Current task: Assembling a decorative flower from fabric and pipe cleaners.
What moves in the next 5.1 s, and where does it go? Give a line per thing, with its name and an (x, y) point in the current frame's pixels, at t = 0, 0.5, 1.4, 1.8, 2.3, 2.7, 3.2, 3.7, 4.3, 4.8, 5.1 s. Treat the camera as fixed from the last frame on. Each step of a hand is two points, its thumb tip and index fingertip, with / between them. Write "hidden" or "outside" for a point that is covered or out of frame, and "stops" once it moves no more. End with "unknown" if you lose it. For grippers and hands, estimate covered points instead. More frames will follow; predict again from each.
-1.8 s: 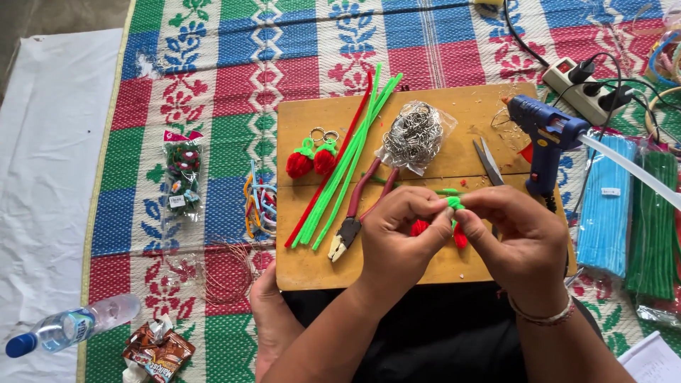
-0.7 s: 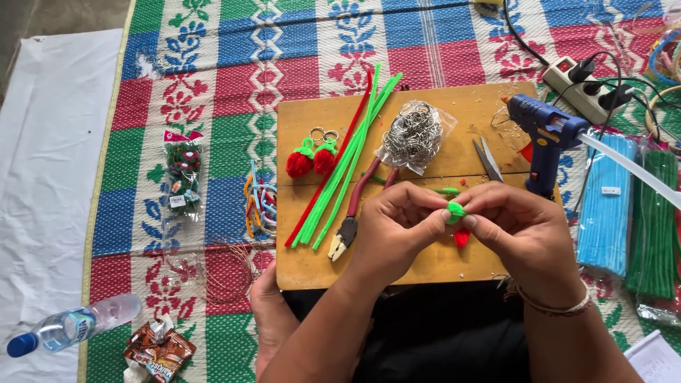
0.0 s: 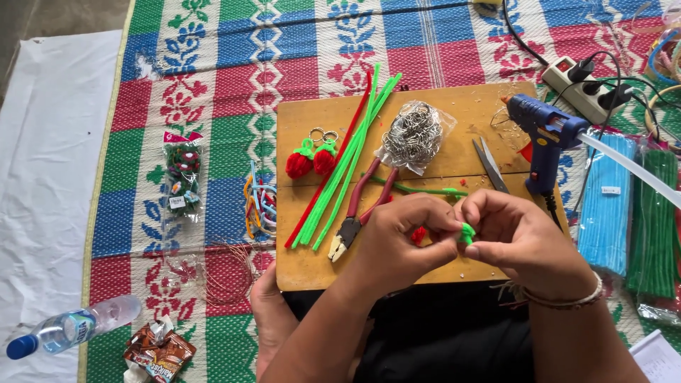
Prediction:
green looped pipe cleaner leaf piece: (467, 233) (455, 215) (463, 242) (456, 225) (456, 229) (458, 227) (459, 227) (458, 222) (455, 218) (462, 238) (471, 265)
left hand: (457, 247)/(456, 231) (446, 221)/(448, 202) (449, 245)/(464, 230) (441, 234)/(451, 212) (441, 233)/(462, 217) (452, 228)/(459, 213) (446, 233)/(456, 218) (451, 234)/(454, 215) (446, 225)/(450, 210) (444, 230)/(459, 232) (457, 254)/(470, 263)
right hand: (469, 257)/(473, 224) (471, 249)/(469, 204) (472, 243)/(460, 240) (464, 235)/(457, 223) (462, 238)/(454, 234) (462, 230)/(456, 233) (465, 229)/(460, 226) (467, 239)/(460, 220) (465, 231)/(464, 217) (471, 238)/(463, 229) (478, 262)/(464, 247)

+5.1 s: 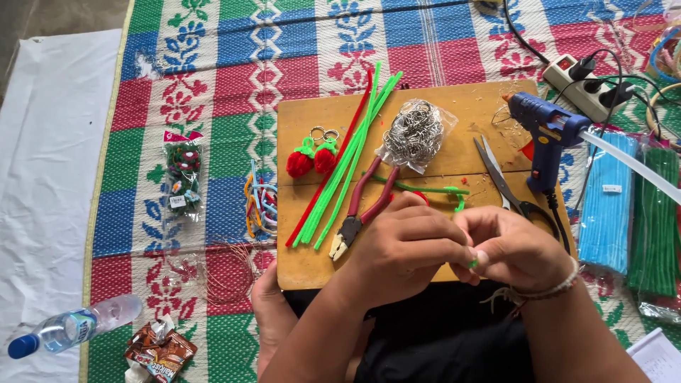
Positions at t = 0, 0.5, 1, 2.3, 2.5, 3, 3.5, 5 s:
green looped pipe cleaner leaf piece: (472, 263) (458, 220) (453, 200) (458, 212) (463, 216) (462, 222) (461, 205) (454, 205)
left hand: (458, 252)/(471, 261) (443, 224)/(453, 214) (441, 210)/(450, 194) (447, 221)/(450, 217) (451, 224)/(452, 222) (442, 220)/(444, 214) (453, 221)/(452, 213) (449, 224)/(443, 215)
right hand: (479, 260)/(465, 245) (467, 222)/(452, 205) (456, 220)/(457, 195) (454, 237)/(459, 203) (463, 234)/(462, 209) (475, 241)/(466, 218) (456, 228)/(465, 198) (454, 231)/(454, 205)

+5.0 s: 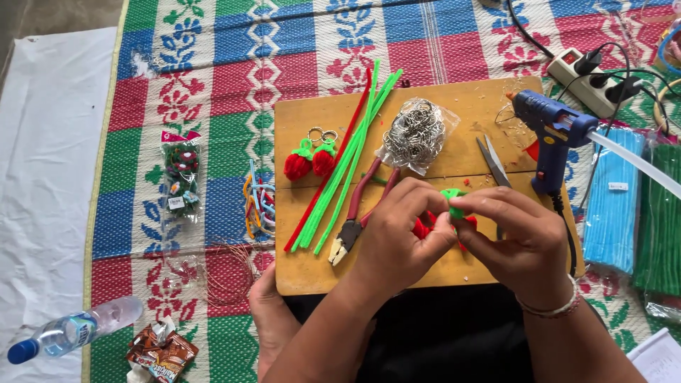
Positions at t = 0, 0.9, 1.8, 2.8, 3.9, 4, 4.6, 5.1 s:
left hand: (450, 223)/(444, 214) (452, 220)/(450, 211) (439, 210)/(438, 201) (452, 218)/(453, 204) (439, 215)/(446, 202) (444, 214)/(446, 203) (454, 211)/(452, 200) (451, 218)/(449, 204)
right hand: (455, 230)/(455, 204) (456, 226)/(457, 197) (469, 225)/(469, 204) (461, 221)/(467, 205) (454, 215)/(457, 202) (457, 215)/(459, 202) (466, 201)/(459, 214) (467, 227)/(468, 201)

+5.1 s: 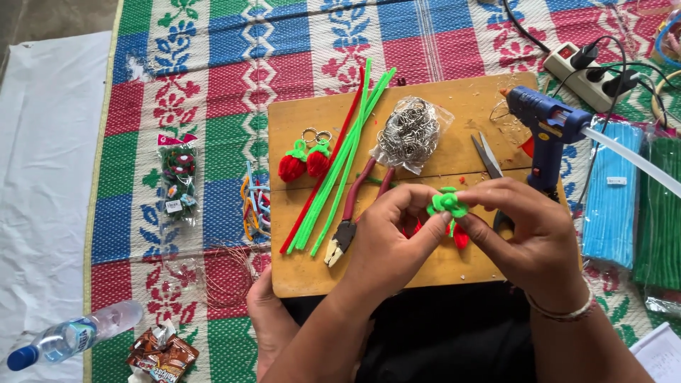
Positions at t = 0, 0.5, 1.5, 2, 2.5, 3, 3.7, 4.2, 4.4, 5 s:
green looped pipe cleaner leaf piece: (447, 204) (448, 207) (450, 209) (439, 195) (440, 218) (452, 212) (446, 209) (450, 206) (459, 210) (451, 203)
left hand: (444, 219)/(443, 205) (448, 222)/(449, 207) (446, 222)/(447, 207) (437, 206)/(436, 197) (436, 230)/(439, 224) (449, 225)/(452, 213) (447, 223)/(453, 201) (444, 211)/(444, 208) (448, 218)/(452, 209) (446, 218)/(447, 195)
right hand: (461, 228)/(461, 202) (463, 222)/(461, 210) (462, 214)/(466, 218) (453, 221)/(456, 192) (451, 232)/(449, 214) (459, 204)/(456, 223) (458, 221)/(461, 210) (462, 216)/(462, 216) (464, 210)/(457, 219) (458, 216)/(458, 197)

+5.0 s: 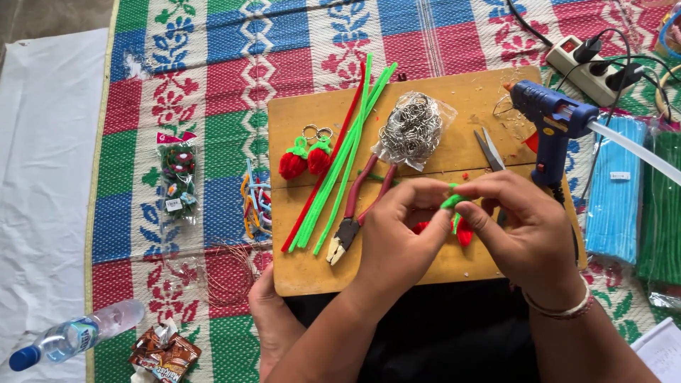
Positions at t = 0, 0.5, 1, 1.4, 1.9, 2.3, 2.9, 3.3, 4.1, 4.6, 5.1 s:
green looped pipe cleaner leaf piece: (451, 201) (446, 208) (447, 208) (447, 201) (458, 205) (454, 198) (461, 211) (454, 200) (450, 205) (446, 202) (456, 201)
left hand: (446, 216)/(447, 193) (444, 218)/(445, 212) (445, 220)/(443, 216) (448, 217)/(450, 205) (451, 223)/(455, 211) (453, 214)/(454, 208) (452, 209)/(450, 207) (444, 202)/(440, 200) (441, 206)/(441, 204) (440, 210)/(440, 211) (443, 218)/(447, 208)
right hand: (458, 213)/(458, 194) (454, 211)/(462, 204) (453, 205)/(457, 203) (458, 214)/(453, 194) (467, 210)/(467, 212) (465, 215)/(461, 199) (472, 208)/(468, 210) (471, 212)/(464, 193) (456, 216)/(456, 206) (451, 222)/(452, 206) (458, 213)/(456, 206)

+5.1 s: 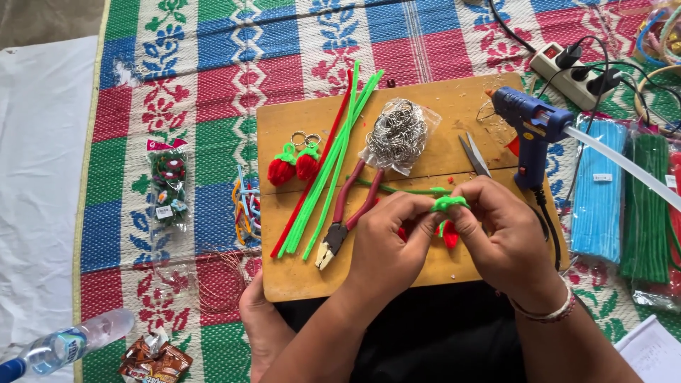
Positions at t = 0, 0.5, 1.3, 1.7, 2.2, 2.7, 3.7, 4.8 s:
green looped pipe cleaner leaf piece: (449, 203) (448, 206) (443, 204) (443, 207) (442, 204) (440, 210) (441, 205) (408, 214)
left hand: (437, 220)/(440, 210) (430, 221)/(432, 216) (440, 216)/(441, 207) (437, 217)/(439, 212) (433, 213)/(435, 209) (434, 216)/(437, 213) (433, 208)/(437, 206) (403, 215)/(400, 211)
right hand: (452, 216)/(449, 209) (449, 218)/(446, 212) (455, 215)/(452, 214) (457, 215)/(451, 216) (452, 220)/(445, 208) (456, 217)/(451, 216) (444, 206)/(436, 206) (474, 191)/(474, 180)

